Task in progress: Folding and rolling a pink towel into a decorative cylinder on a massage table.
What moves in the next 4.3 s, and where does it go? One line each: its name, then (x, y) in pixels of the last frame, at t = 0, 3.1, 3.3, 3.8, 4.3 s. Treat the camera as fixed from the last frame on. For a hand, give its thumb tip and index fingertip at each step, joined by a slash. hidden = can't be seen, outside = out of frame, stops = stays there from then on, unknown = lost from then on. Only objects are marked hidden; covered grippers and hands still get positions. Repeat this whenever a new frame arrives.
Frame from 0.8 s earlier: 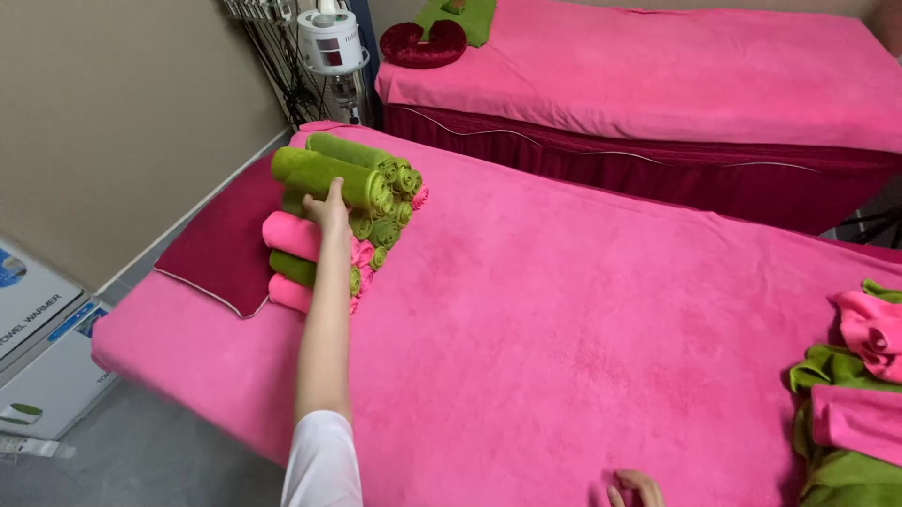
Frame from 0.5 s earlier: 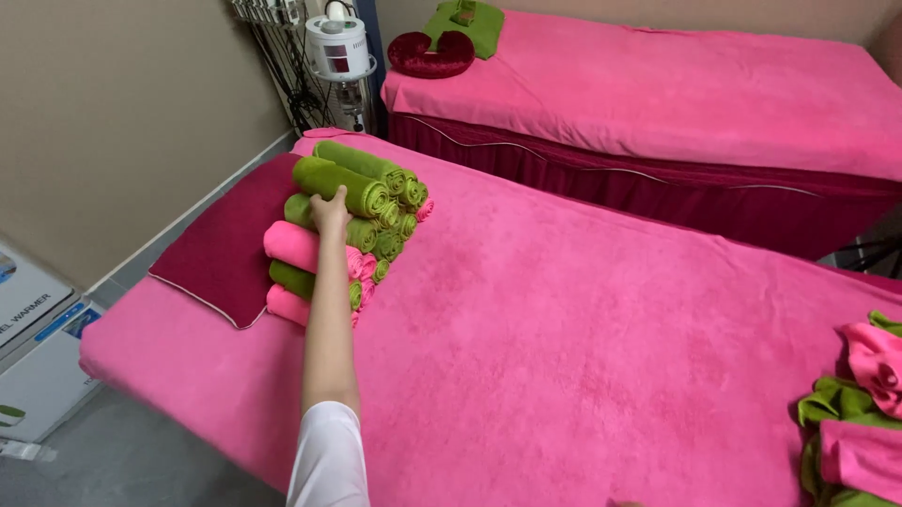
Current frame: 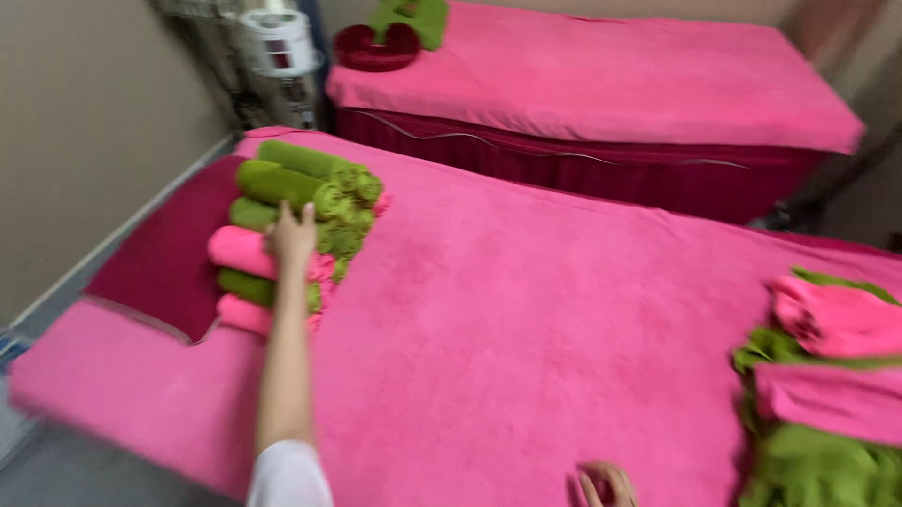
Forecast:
pink towel: (832, 400) outside (559, 488) (540, 474) (550, 500)
left hand: (310, 203)/(285, 200) outside (481, 481)/(481, 473) (476, 427)/(475, 426) outside

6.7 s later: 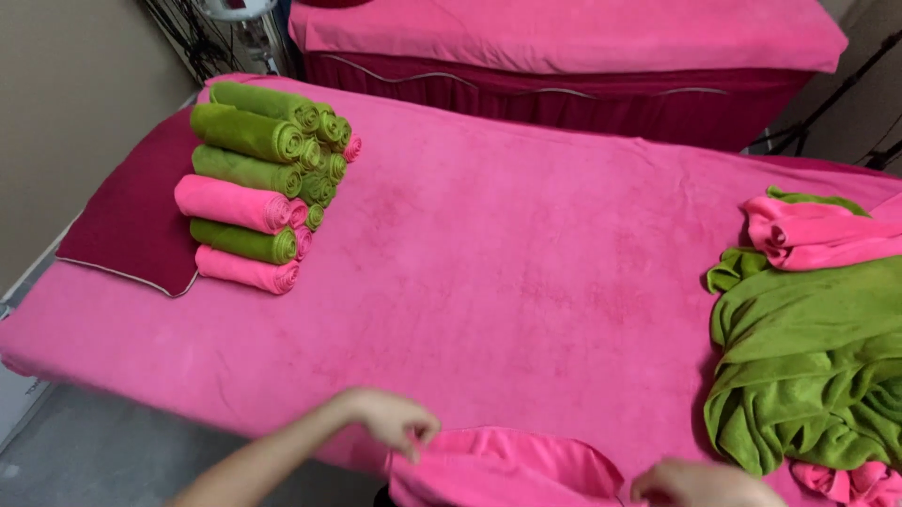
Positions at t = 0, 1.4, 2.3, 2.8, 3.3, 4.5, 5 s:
pink towel: (507, 472) (538, 234) (533, 273) (529, 285) (527, 287) (535, 267) (531, 268)
left hand: (416, 464)/(416, 446) (424, 326)/(449, 313) (407, 412)/(431, 402) (402, 436)/(425, 427) (405, 379)/(407, 373) (448, 216)/(437, 218) (450, 252)/(437, 260)
right hand: outside (620, 353)/(600, 335) (621, 445)/(601, 421) (599, 488)/(599, 453) unknown

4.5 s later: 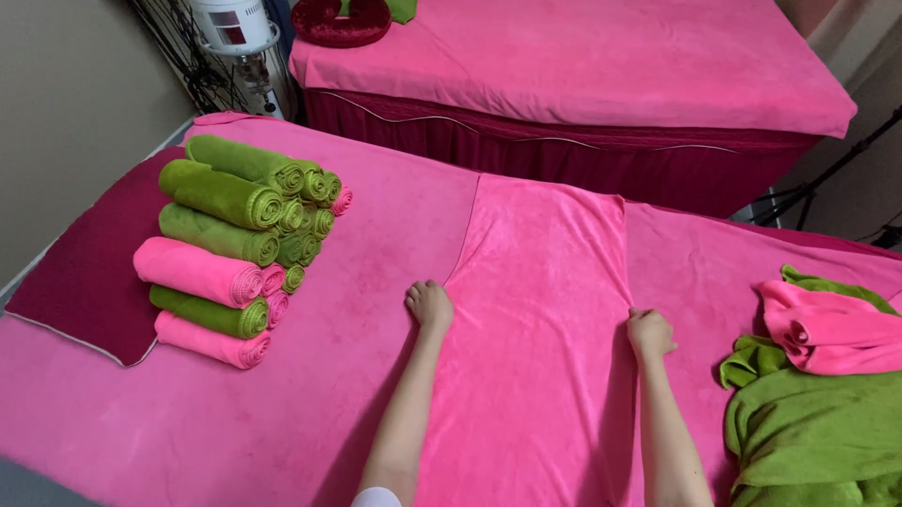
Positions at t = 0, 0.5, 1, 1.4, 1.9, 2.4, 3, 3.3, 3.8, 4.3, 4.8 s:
pink towel: (538, 345) (534, 349) (533, 373) (538, 382) (542, 382) (542, 380) (547, 332) (554, 320) (561, 310) (562, 308) (549, 329)
left hand: (444, 286)/(431, 287) (445, 332)/(429, 339) (435, 385)/(416, 395) (410, 478)/(397, 482) outside (381, 501)/(354, 506) (490, 271)/(482, 251) (495, 269)/(482, 249) (486, 261)/(479, 245) (472, 265)/(468, 245) (460, 260)/(459, 248)
right hand: (634, 308)/(639, 315) (631, 333)/(644, 348) (631, 384)/(649, 401) (639, 481)/(649, 490) outside unknown

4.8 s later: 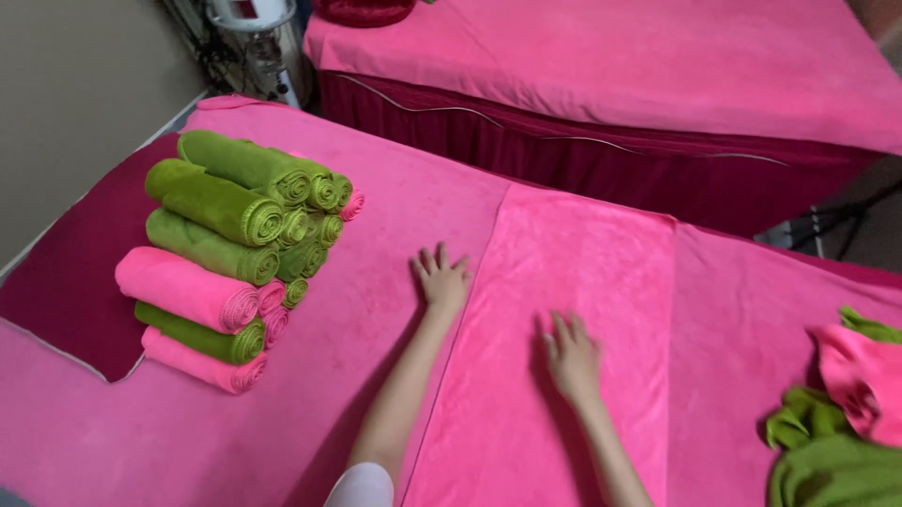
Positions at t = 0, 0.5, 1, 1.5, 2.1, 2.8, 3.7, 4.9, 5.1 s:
pink towel: (561, 352) (547, 396) (548, 404) (550, 405) (545, 409) (557, 357) (554, 342) stops
left hand: (470, 271)/(469, 258) (484, 359)/(463, 326) outside/(428, 480) outside outside outside outside (470, 368)/(464, 349) (459, 353)/(461, 345)
right hand: (547, 335)/(554, 313) (633, 443)/(655, 419) outside outside outside (500, 375)/(499, 369) (441, 352)/(455, 343) (597, 422)/(619, 395) (556, 442)/(564, 404)

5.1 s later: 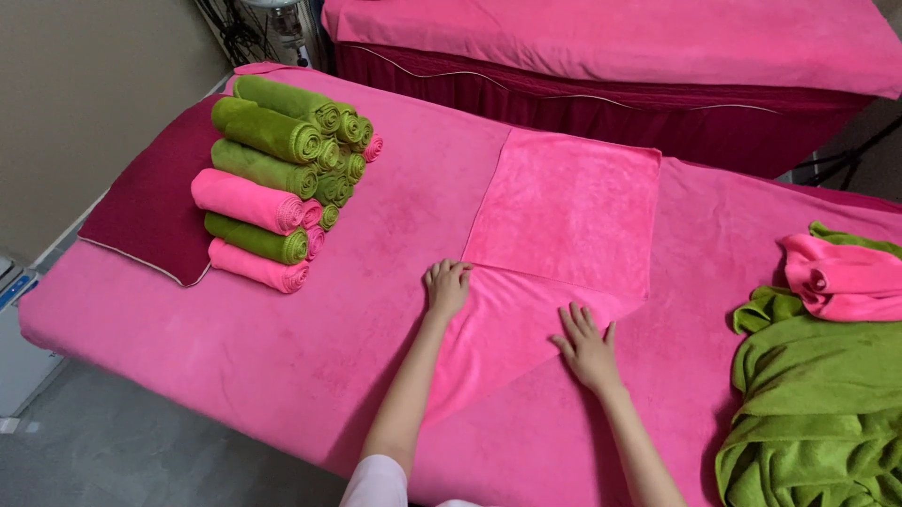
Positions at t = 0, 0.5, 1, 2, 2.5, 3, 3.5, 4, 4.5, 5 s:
pink towel: (550, 265) (550, 267) (546, 266) (541, 269) (533, 283) (523, 305) (530, 303) (530, 305) (526, 304) (521, 317)
left hand: (470, 273)/(472, 266) (483, 359)/(481, 333) (396, 436)/(390, 424) (393, 438)/(392, 430) (347, 438)/(347, 429) (291, 448)/(291, 440) (394, 377)/(392, 357) (459, 350)/(444, 313) (355, 447)/(324, 419) (421, 415)/(409, 393)
right hand: (551, 332)/(559, 306) (589, 339)/(599, 312) (575, 328)/(580, 307) (642, 308)/(634, 299) (639, 335)/(624, 319) (619, 391)/(600, 374) (575, 392)/(563, 362) (520, 392)/(533, 348) (513, 409)/(520, 362) (646, 317)/(653, 304)

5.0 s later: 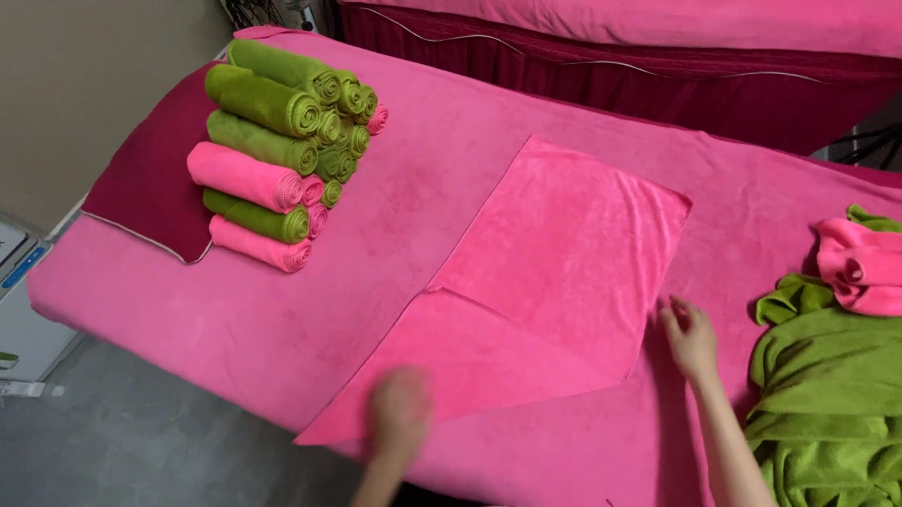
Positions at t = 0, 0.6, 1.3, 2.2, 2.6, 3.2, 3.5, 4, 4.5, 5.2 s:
pink towel: (528, 303) (530, 315) (501, 298) (504, 286) (502, 278) (499, 289) (497, 287) (497, 288) (488, 293) (487, 288)
left hand: (422, 401)/(411, 379) (588, 383)/(580, 387) (444, 318)/(443, 323) (435, 297)/(434, 302) (433, 296)/(434, 302) (430, 299)/(430, 306) (431, 299)/(430, 305) (445, 312)/(433, 306) (526, 321)/(516, 310) (524, 308)/(515, 296)
right hand: (661, 307)/(670, 293) (686, 199)/(692, 210) (574, 129)/(575, 137) (585, 138)/(587, 140) (586, 173)/(578, 156) (589, 155)/(600, 163) (540, 138)/(549, 139) (558, 129)/(562, 126) (589, 176)/(592, 178) (592, 179)/(599, 183)

